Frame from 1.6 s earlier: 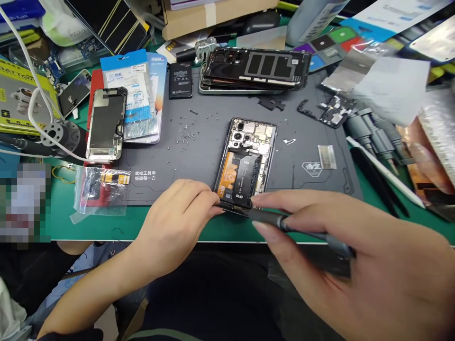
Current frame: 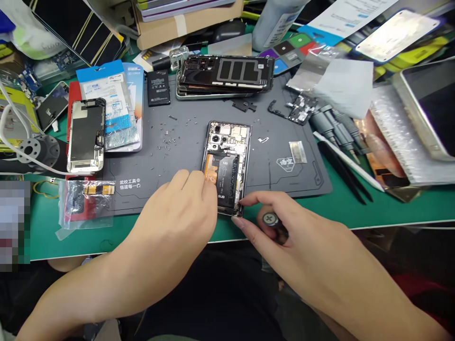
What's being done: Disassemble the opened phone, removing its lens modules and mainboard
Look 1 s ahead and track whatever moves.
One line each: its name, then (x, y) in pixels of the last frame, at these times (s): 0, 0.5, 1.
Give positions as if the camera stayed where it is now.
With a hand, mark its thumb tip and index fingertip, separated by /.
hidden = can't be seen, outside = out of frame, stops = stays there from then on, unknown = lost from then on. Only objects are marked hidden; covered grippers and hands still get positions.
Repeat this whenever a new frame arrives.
dark grey precision screwdriver: (274, 224) (349, 212) (374, 183)
left hand: (203, 207)/(191, 213) (209, 204)/(202, 208) (211, 210)/(200, 202)
right hand: (237, 217)/(242, 210) (323, 197)/(303, 204) (355, 205)/(366, 190)

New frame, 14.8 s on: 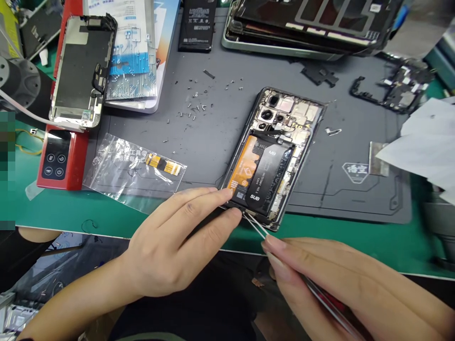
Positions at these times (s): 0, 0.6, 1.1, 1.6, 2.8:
metal tweezers: (302, 277) (324, 273) (337, 272) (353, 271) (314, 285)
left hand: (215, 226)/(236, 214) (221, 229)/(240, 215) (229, 210)/(243, 206) (217, 215)/(238, 208) (222, 221)/(240, 215)
right hand: (269, 266)/(263, 244) (280, 256)/(263, 242) unknown

